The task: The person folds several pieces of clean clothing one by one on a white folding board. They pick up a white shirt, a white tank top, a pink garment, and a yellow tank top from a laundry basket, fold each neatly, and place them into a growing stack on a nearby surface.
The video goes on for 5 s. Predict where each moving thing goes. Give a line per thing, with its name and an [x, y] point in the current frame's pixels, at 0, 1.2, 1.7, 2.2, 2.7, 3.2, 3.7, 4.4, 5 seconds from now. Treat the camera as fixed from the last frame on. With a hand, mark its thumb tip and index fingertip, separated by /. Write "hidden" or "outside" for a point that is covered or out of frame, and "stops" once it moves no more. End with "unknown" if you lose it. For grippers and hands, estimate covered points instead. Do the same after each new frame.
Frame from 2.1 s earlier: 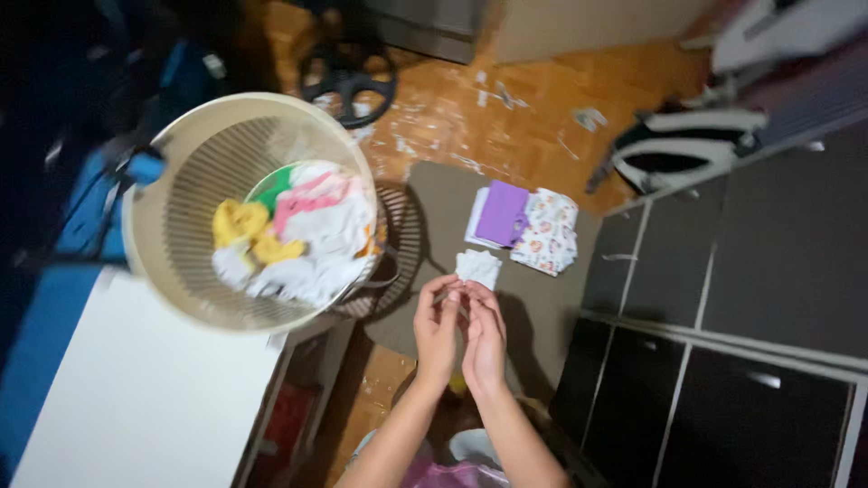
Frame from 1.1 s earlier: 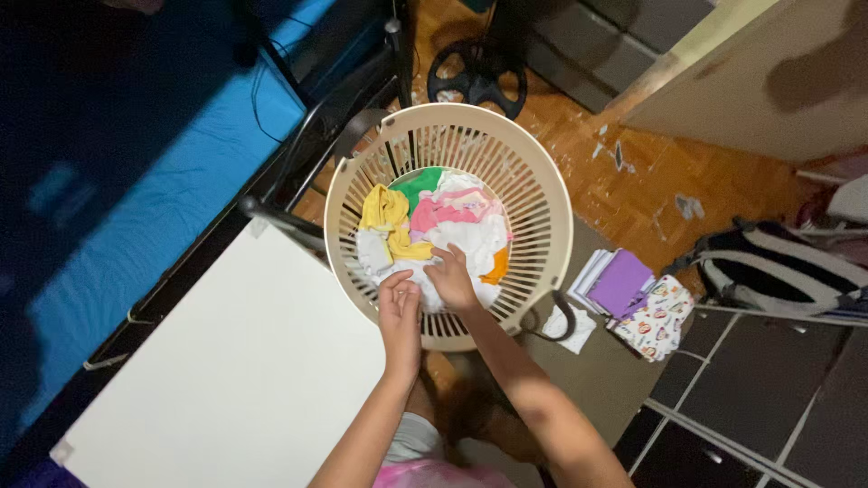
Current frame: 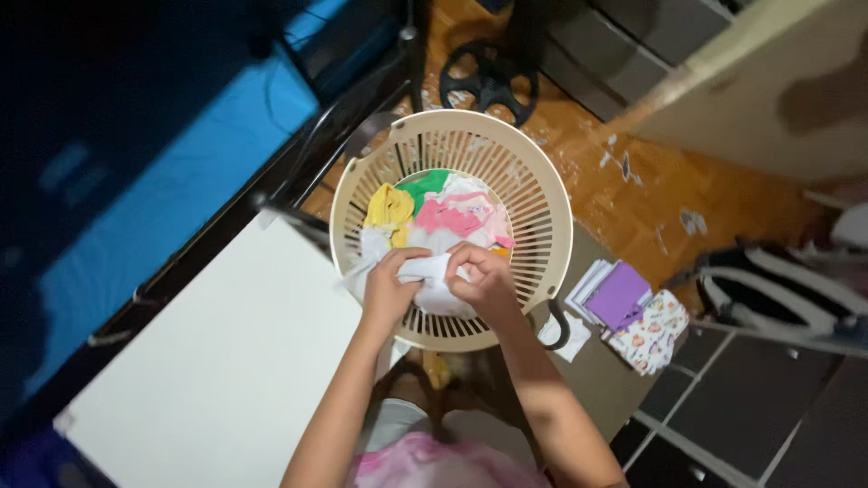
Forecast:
white square cloth: [434, 275] outside outside outside outside outside [209, 404] [263, 395] [261, 406]
left hand: [420, 282]/[425, 255] outside/[153, 483] outside outside outside outside outside outside [322, 467]/[290, 449]
right hand: [449, 280]/[451, 274] [213, 468]/[212, 462] [241, 454]/[246, 441] [248, 399]/[244, 402] [234, 406]/[229, 397] [69, 358]/[65, 349] [344, 364]/[353, 360] [372, 391]/[377, 371] [348, 444]/[322, 421]

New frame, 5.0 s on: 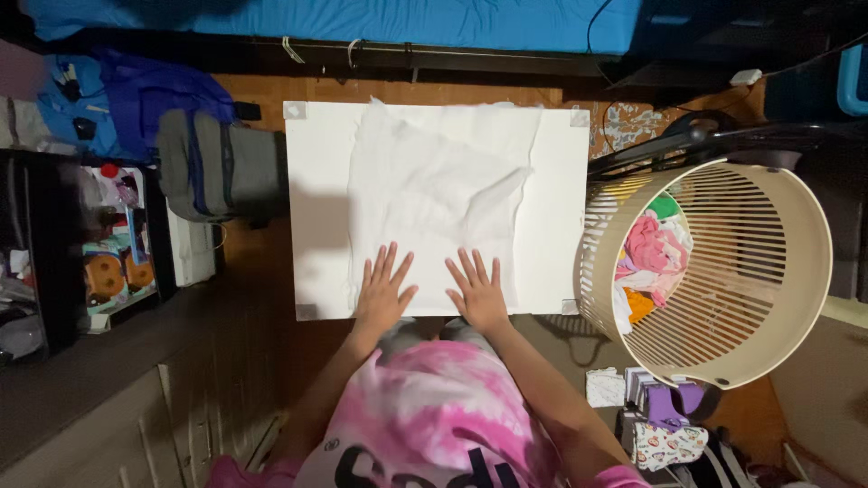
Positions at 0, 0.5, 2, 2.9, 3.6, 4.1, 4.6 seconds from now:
white square cloth: [437, 206] [439, 203] [443, 198] [424, 205] [424, 205] [424, 205] [424, 174]
left hand: [417, 289]/[411, 253] [415, 226]/[416, 209] [368, 148]/[362, 137] [423, 238]/[413, 205] [410, 245]/[410, 214] [469, 205]/[477, 183] [492, 144]/[490, 142]
right hand: [447, 292]/[449, 260] [480, 239]/[502, 221] [519, 199]/[547, 173] [423, 245]/[436, 209] [409, 264]/[425, 230] [433, 270]/[453, 236] [428, 257]/[431, 232]

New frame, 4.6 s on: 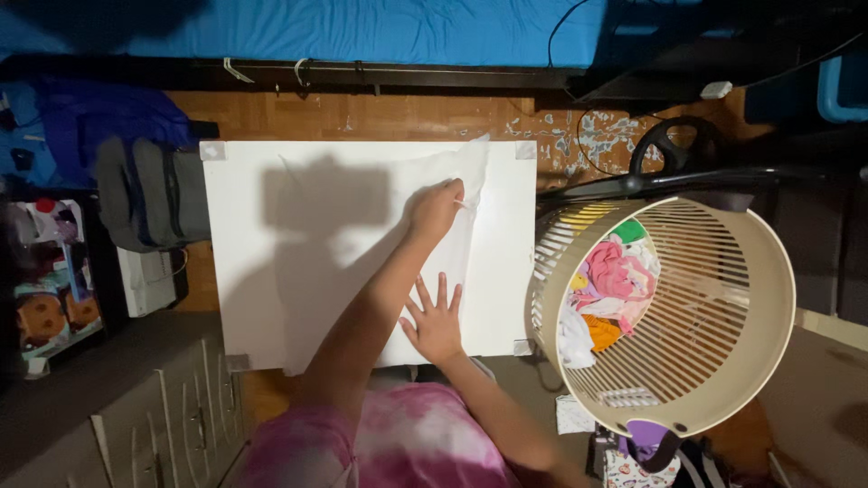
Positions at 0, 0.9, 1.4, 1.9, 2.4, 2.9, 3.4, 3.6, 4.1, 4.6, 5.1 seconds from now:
white square cloth: [380, 258] [392, 264] [393, 266] [391, 266] [391, 266] [403, 267] [402, 274] [402, 263] [398, 261] [394, 256] [395, 246]
left hand: [460, 198]/[457, 197] [436, 187]/[432, 180] [425, 203]/[432, 198] [463, 248]/[476, 217] [435, 299]/[438, 262] [362, 372]/[353, 361] [342, 351]/[339, 343] [335, 306]/[335, 297] [324, 220]/[321, 214] [311, 208]/[310, 201] [417, 260]/[414, 225]
right hand: [401, 320]/[404, 292] [487, 180]/[493, 172] [474, 236]/[477, 217] [468, 259]/[473, 235] [443, 294]/[456, 250] [452, 363]/[443, 329] [463, 346]/[458, 340] [472, 309]/[466, 301] [475, 231]/[478, 233] [481, 223]/[482, 211] [417, 251]/[426, 218]

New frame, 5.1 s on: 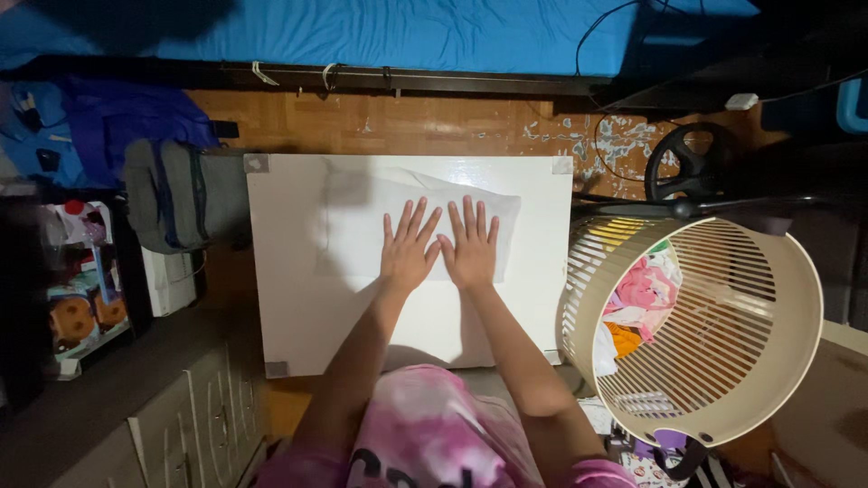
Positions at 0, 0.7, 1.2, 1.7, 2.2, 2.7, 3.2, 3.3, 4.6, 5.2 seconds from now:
white square cloth: [420, 228] [439, 274] [437, 280] [439, 279] [436, 274] [442, 269] [445, 270] [445, 275] [430, 276] [438, 273]
left hand: [439, 245]/[438, 209] [435, 246]/[445, 229] [426, 237]/[436, 237] [439, 241]/[432, 233] [399, 232]/[386, 223] [412, 257]/[405, 224] [383, 277]/[365, 273] [382, 278]/[367, 278] [401, 275]/[378, 258] [401, 277]/[392, 270]
right hand: [440, 235]/[451, 203] [467, 253]/[470, 235] [466, 245]/[472, 240] [466, 243]/[480, 238] [511, 241]/[517, 231] [435, 266]/[445, 234] [405, 287]/[402, 261] [394, 288]/[396, 261] [426, 283]/[430, 257] [410, 289]/[427, 257]

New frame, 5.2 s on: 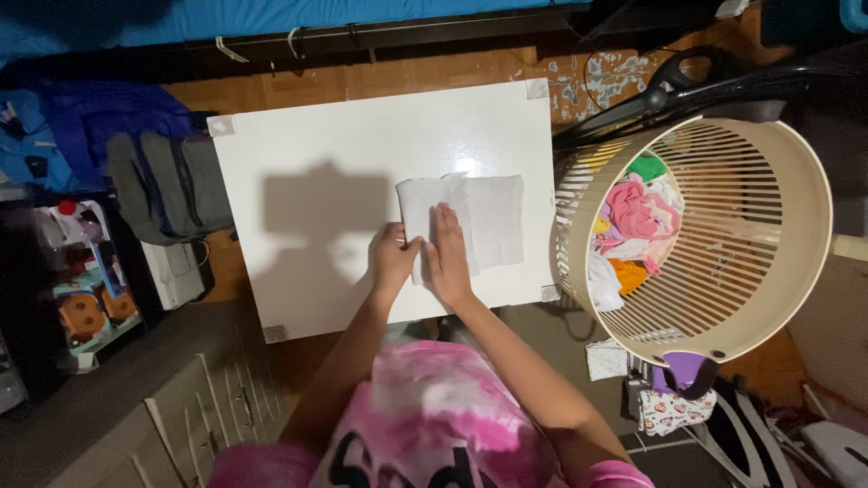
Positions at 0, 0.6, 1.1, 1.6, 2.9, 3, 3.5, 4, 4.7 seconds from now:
white square cloth: [456, 226] [460, 223] [452, 225] [437, 223] [437, 209] [437, 209] [428, 208] [453, 224] [514, 389]
left hand: [419, 237]/[409, 232] [460, 241]/[437, 191] [451, 237]/[442, 196] [455, 229]/[446, 191] [423, 208]/[420, 175] [420, 209]/[410, 174] [424, 215]/[410, 211] [443, 243]/[451, 222] [520, 407]/[524, 381]
right hand: [429, 245]/[441, 210] [455, 220]/[440, 216] [470, 220]/[458, 205] [461, 238]/[470, 213] [431, 215]/[446, 181] [441, 210]/[459, 178] [451, 217]/[458, 202] [460, 247]/[457, 237] [520, 413]/[519, 399]

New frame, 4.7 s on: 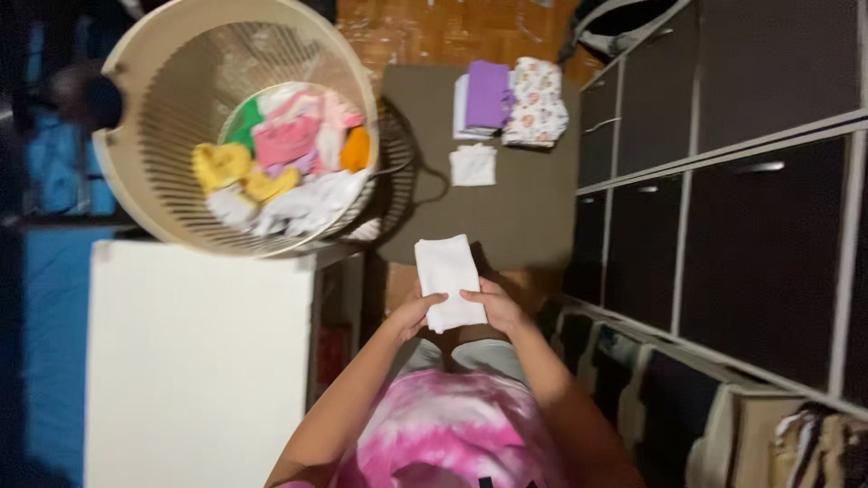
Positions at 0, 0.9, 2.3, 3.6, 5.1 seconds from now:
white square cloth: [449, 282] [525, 204] [536, 200] stops
white garment: [309, 206] [309, 206] [309, 206] [257, 152] [130, 412]
left hand: [446, 296]/[437, 274] [548, 204]/[548, 203] [240, 162]/[228, 155] [257, 163]/[244, 148] [92, 462]/[98, 432]
right hand: [463, 291]/[458, 282] [553, 198]/[553, 189] [278, 152]/[263, 134] [224, 119]/[228, 116] [107, 400]/[51, 421]

